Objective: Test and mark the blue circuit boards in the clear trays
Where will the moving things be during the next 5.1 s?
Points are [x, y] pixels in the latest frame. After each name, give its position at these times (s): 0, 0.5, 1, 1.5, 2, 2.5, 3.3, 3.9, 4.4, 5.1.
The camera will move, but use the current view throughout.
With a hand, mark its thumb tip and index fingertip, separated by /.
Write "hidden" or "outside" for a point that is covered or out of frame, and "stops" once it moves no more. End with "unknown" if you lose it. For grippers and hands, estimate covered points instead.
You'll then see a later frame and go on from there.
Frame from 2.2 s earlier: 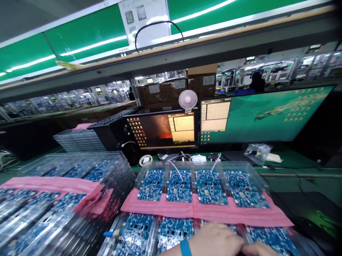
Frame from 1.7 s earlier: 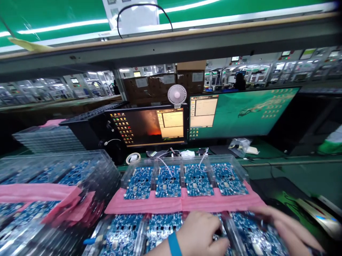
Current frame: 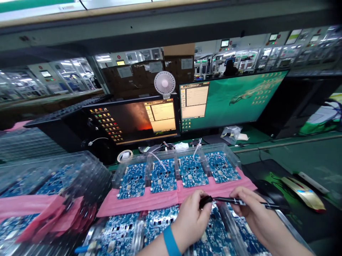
black marker pen: [243, 203] [241, 218] [202, 186] [204, 188] [204, 188] [203, 187] [205, 188] [203, 189] [202, 190] [199, 185]
black marker cap: [205, 201] [212, 217] hidden hidden hidden hidden hidden hidden hidden hidden
white test cable: [197, 148] [197, 148] [197, 148] [197, 148] [197, 148] [236, 168] [231, 169] [223, 170] stops
left hand: [209, 205]/[209, 199] [220, 224]/[233, 218] [198, 196]/[199, 189] [196, 198]/[197, 196] [197, 197]/[196, 193] [198, 195]/[196, 193] [199, 196]/[197, 193] [196, 197]/[196, 195] [195, 199]/[196, 197] [193, 195]/[194, 193]
right hand: [238, 192]/[233, 199] [227, 206]/[211, 202] [231, 171]/[228, 167] [226, 164]/[228, 167] [227, 161]/[231, 165] [262, 205]/[270, 215] [259, 214]/[266, 222] [273, 197]/[271, 188] unknown

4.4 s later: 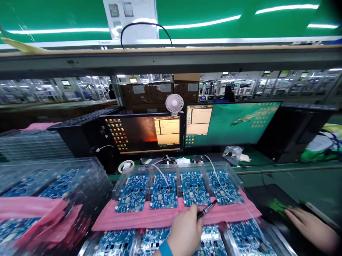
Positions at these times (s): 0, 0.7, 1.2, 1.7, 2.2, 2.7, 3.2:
black marker pen: [206, 210] [202, 203] [251, 248] [247, 247] [178, 197] [175, 199] [198, 203]
black marker cap: hidden hidden [220, 239] [209, 235] [184, 221] [167, 211] [173, 216]
left hand: [198, 219]/[199, 217] [196, 213]/[197, 212] [224, 255]/[220, 239] [218, 248]/[209, 242] [173, 227]/[171, 226] [175, 229]/[173, 225] [174, 219]/[172, 222]

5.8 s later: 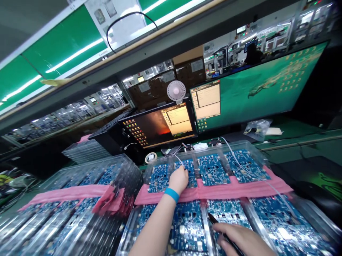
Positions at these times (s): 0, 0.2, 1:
black marker pen: hidden [234, 240] outside
white test cable: [177, 158] [176, 164] [182, 178]
left hand: [186, 170]/[185, 172] [185, 181]/[183, 186] [192, 217]/[189, 224]

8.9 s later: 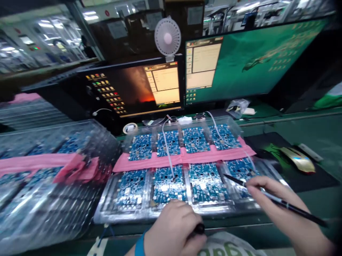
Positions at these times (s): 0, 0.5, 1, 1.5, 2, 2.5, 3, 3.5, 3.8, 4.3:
black marker pen: [270, 197] [178, 205] [187, 200] [212, 203] [221, 219] [230, 195] hidden hidden hidden hidden
black marker cap: [198, 229] [184, 249] [180, 244] [170, 212] [194, 224] hidden hidden hidden hidden hidden
white test cable: [231, 144] [231, 144] [231, 144] [231, 144] [231, 144] [231, 144] [225, 142] [229, 141] [231, 136] [244, 119]
left hand: [203, 235]/[202, 229] outside/[191, 246] outside/[191, 239] [172, 219]/[174, 207] [197, 231]/[199, 217] [219, 206]/[219, 198] [239, 194]/[229, 187] [238, 190]/[229, 184] [236, 192]/[226, 184] [231, 192]/[222, 182]
right hand: [251, 189]/[247, 188] [174, 204]/[170, 205] [183, 197]/[178, 199] [215, 187]/[209, 200] [221, 200]/[200, 203] [248, 172]/[246, 167] [248, 170]/[246, 174] [249, 167]/[248, 172] [259, 155]/[253, 152] [283, 132]/[279, 132]

